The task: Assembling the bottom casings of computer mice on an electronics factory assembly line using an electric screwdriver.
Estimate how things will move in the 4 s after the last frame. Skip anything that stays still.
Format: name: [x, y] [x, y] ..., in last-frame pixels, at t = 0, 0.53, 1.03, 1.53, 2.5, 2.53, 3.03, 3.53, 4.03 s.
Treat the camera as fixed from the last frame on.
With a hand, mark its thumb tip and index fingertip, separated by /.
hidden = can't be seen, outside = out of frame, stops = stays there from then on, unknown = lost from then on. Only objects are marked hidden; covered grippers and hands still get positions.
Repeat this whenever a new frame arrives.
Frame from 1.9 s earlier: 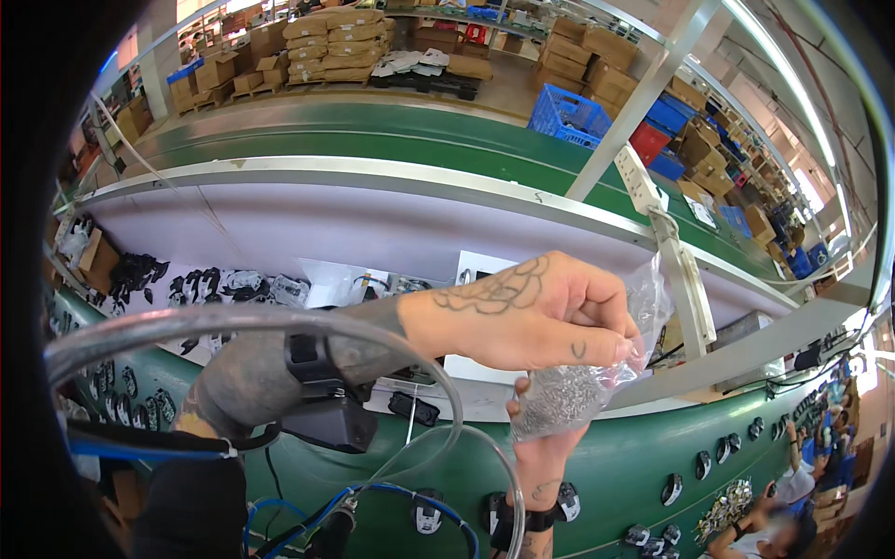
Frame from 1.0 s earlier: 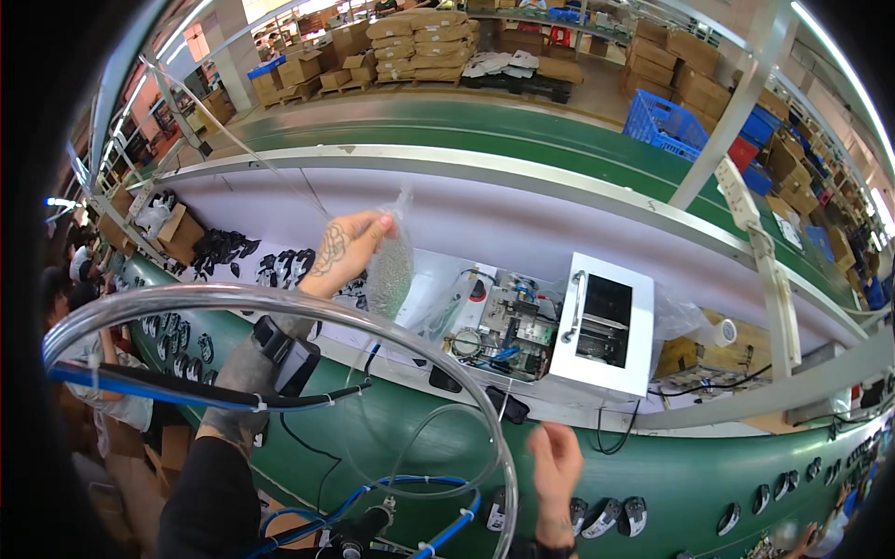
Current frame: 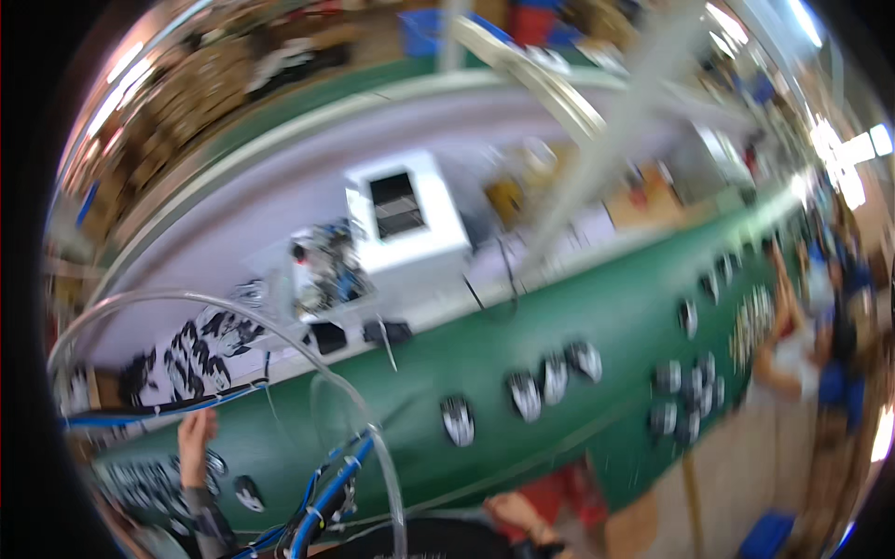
pink plastic stool: hidden outside outside [436, 555] [403, 551] [402, 551] [388, 548] outside outside
red plastic stool: [552, 503] [552, 503] [552, 503] [552, 503] [503, 505] [502, 505] [478, 504] [496, 513] [489, 522]
left hand: [203, 414]/[208, 410] [260, 496]/[257, 491] [270, 514]/[267, 512] [270, 502]/[267, 501] [379, 543]/[374, 539] [378, 542]/[374, 538] [395, 558]/outside outside outside
right hand: [488, 507]/[491, 505] outside outside outside [465, 537]/[466, 530] [464, 536]/[465, 528] [462, 520]/[467, 509] [462, 508]/[467, 498] [464, 511]/[469, 503]

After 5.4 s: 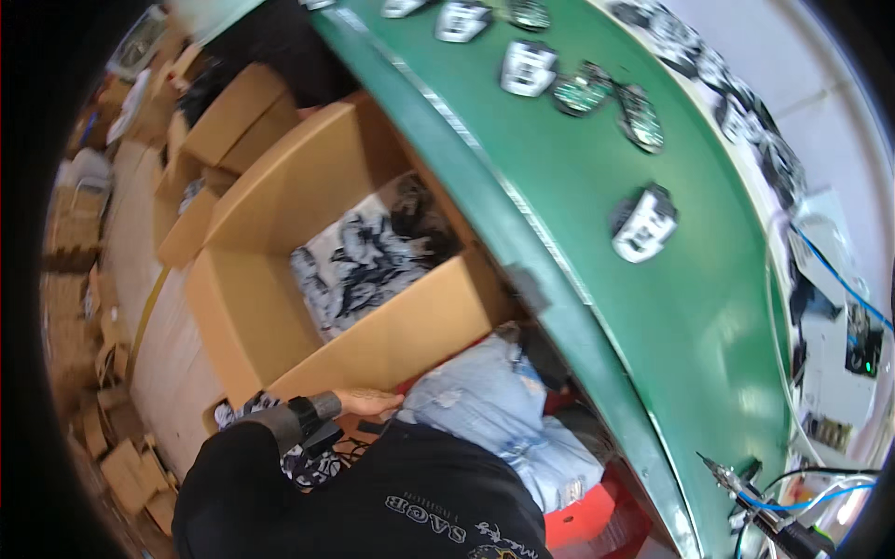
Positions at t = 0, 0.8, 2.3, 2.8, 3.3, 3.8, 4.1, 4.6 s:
red plastic stool: [580, 517] [580, 517] [580, 517] [580, 517] [577, 530] [597, 526] stops
left hand: [397, 399]/[397, 403] outside [471, 396]/[486, 383] [494, 392]/[510, 390] [486, 424]/[495, 419] [510, 390]/[520, 390] [559, 371]/[588, 371] [555, 365]/[597, 362]
right hand: [542, 490]/[539, 493] [328, 419]/[352, 393] [538, 502]/[545, 498] [554, 508]/[565, 501] [532, 539]/[525, 540] [513, 529]/[507, 524] [530, 523]/[524, 520] [521, 522]/[512, 519]

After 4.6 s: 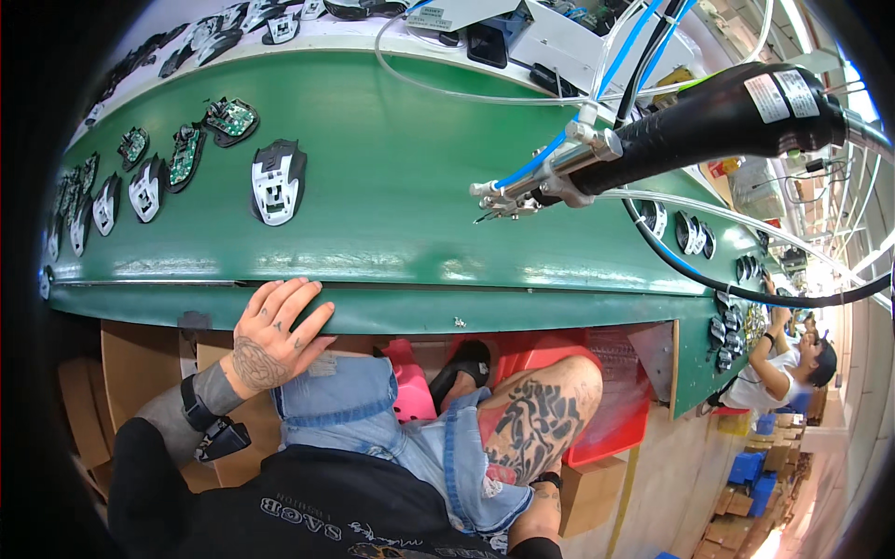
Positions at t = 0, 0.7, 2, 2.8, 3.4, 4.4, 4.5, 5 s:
black electric screwdriver: [678, 136] [678, 136] [678, 136] [690, 213] [708, 184] [610, 57] [610, 51] [622, 48]
silver and black mouse top shell: [277, 182] [277, 182] [312, 119] [317, 124] [317, 139] [327, 176] stops
black mouse base with circuit board: [231, 122] [231, 122] [231, 122] [331, 139] [330, 150] hidden hidden hidden
silver and black mouse top shell: [147, 187] [147, 187] [147, 187] [147, 187] [147, 187] [159, 173] [163, 170] [209, 126]
left hand: [319, 339]/[326, 306] [308, 277]/[287, 239] [319, 126]/[305, 97] [321, 142]/[349, 99] [324, 154]/[344, 107] [193, 160]/[164, 150] [188, 159]/[160, 152] [235, 133]/[225, 106]
right hand: [532, 436]/[526, 441] [557, 392]/[553, 403] [596, 309]/[586, 327] [564, 286]/[559, 296] [822, 221]/[801, 164] outside outside outside

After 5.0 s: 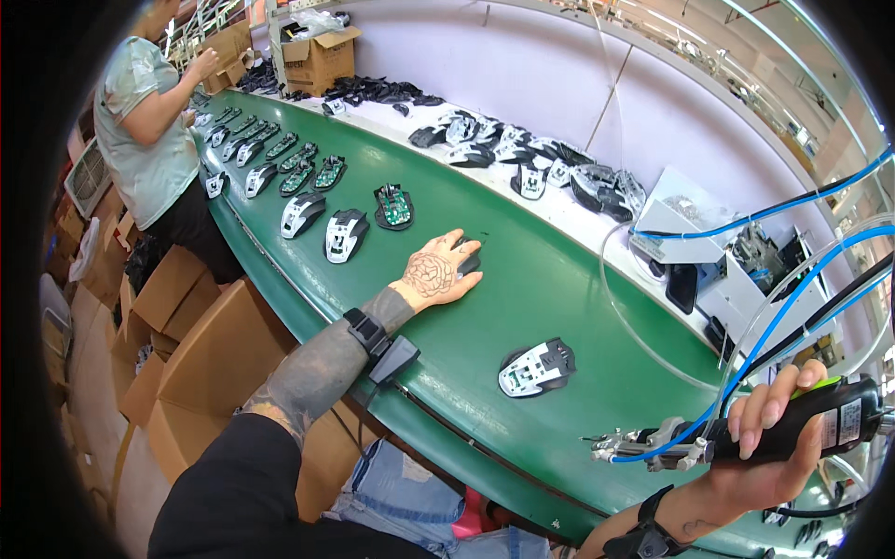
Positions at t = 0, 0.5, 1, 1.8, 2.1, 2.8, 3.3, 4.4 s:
black electric screwdriver: [762, 430] [746, 381] [802, 464] [797, 452] [796, 455] [800, 451] [770, 457] [772, 455]
black mouse base with circuit board: hidden hidden [571, 371] [567, 382] [564, 388] [555, 366] [545, 329] [539, 328]
left hand: [475, 276]/[476, 245] [527, 303]/[527, 249] [574, 330]/[598, 333] [576, 344]/[602, 345] [577, 351]/[596, 353] [570, 329]/[585, 327] [541, 285]/[568, 283] [534, 285]/[564, 285]
right hand: [818, 415]/[803, 375] [792, 374]/[771, 335] [862, 468]/[847, 397] [863, 434]/[834, 373] [862, 442]/[831, 372] [866, 441]/[820, 394] [858, 443]/[815, 364] [862, 429]/[816, 354]

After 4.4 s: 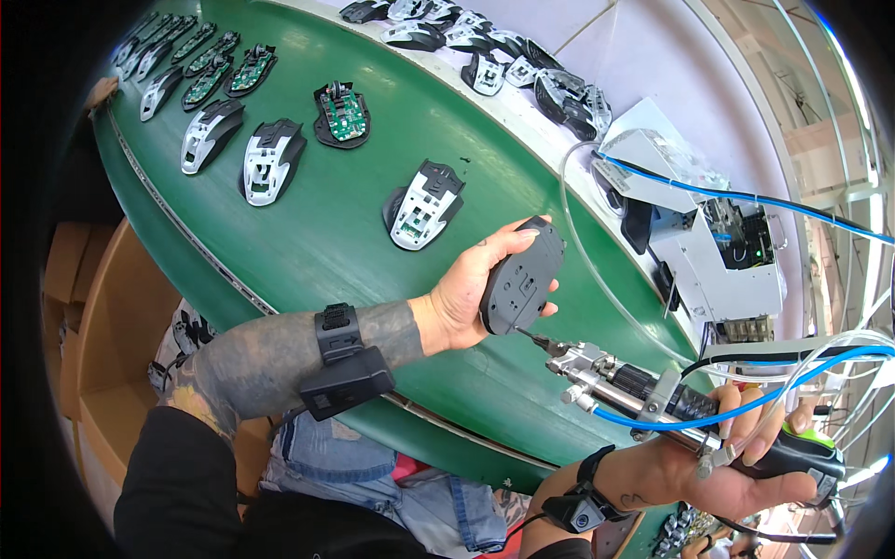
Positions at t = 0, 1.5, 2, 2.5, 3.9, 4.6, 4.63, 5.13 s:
black electric screwdriver: [720, 426] [708, 441] [766, 438] [767, 424] [785, 436] [759, 443] [760, 442] [768, 470]
black mouse base with circuit board: [522, 277] [519, 296] hidden hidden hidden hidden hidden hidden
silver and black mouse top shell: [424, 205] [424, 205] [444, 194] hidden hidden hidden hidden hidden
black mouse base with circuit board: hidden hidden hidden [517, 305] [511, 336] [495, 249] [494, 248] [483, 257]
left hand: [528, 233]/[551, 227] [527, 253]/[545, 250] [467, 242]/[460, 185] [533, 255]/[564, 261] [544, 288]/[570, 294] [501, 188]/[529, 189] [502, 189]/[531, 190] [493, 201]/[506, 199]
right hand: [810, 490]/[800, 419] [814, 521]/[814, 434] [838, 478]/[836, 414] [832, 492]/[836, 404] unknown

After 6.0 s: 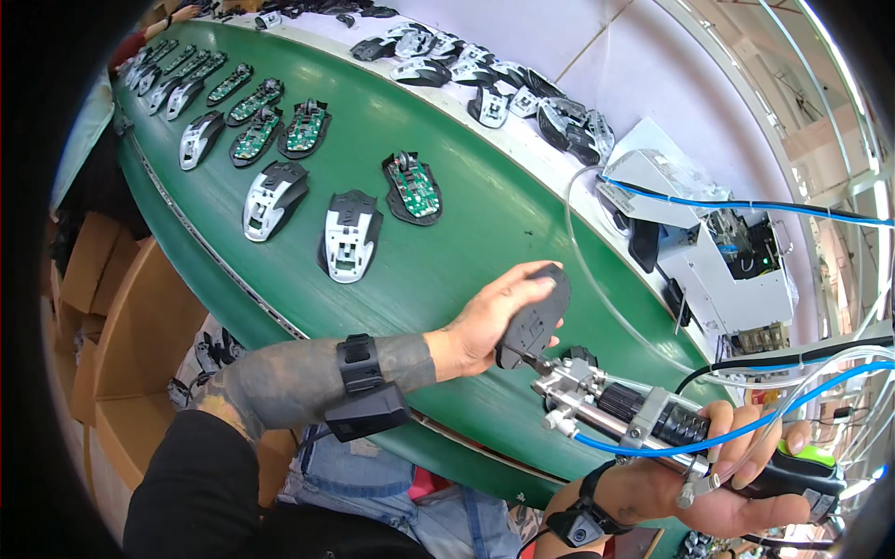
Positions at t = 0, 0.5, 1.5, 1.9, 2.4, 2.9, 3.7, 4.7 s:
black electric screwdriver: [706, 444] [764, 435] [783, 448] [789, 448] [779, 458] [762, 430] [770, 445] [777, 447]
silver and black mouse top shell: hidden [512, 327] [578, 375] stops
silver and black mouse top shell: [351, 236] [351, 236] [488, 221] [482, 230] [491, 291] hidden hidden hidden
black mouse base with circuit board: [411, 189] [411, 189] [411, 189] [482, 241] [499, 275] [524, 328] [533, 345] [526, 360]
left hand: [552, 288]/[564, 272] [532, 317]/[536, 273] [485, 243]/[503, 206] [486, 247]/[504, 216] [506, 293]/[515, 256] [532, 281]/[558, 275] [541, 300]/[572, 289] [543, 316]/[567, 308]
right hand: [801, 512]/[798, 434] [834, 446]/[812, 399] [830, 461]/[813, 409] [833, 457]/[816, 404] [830, 469]/[819, 420] [826, 490]/[830, 407] [828, 509]/[834, 421] [834, 507]/[846, 416]

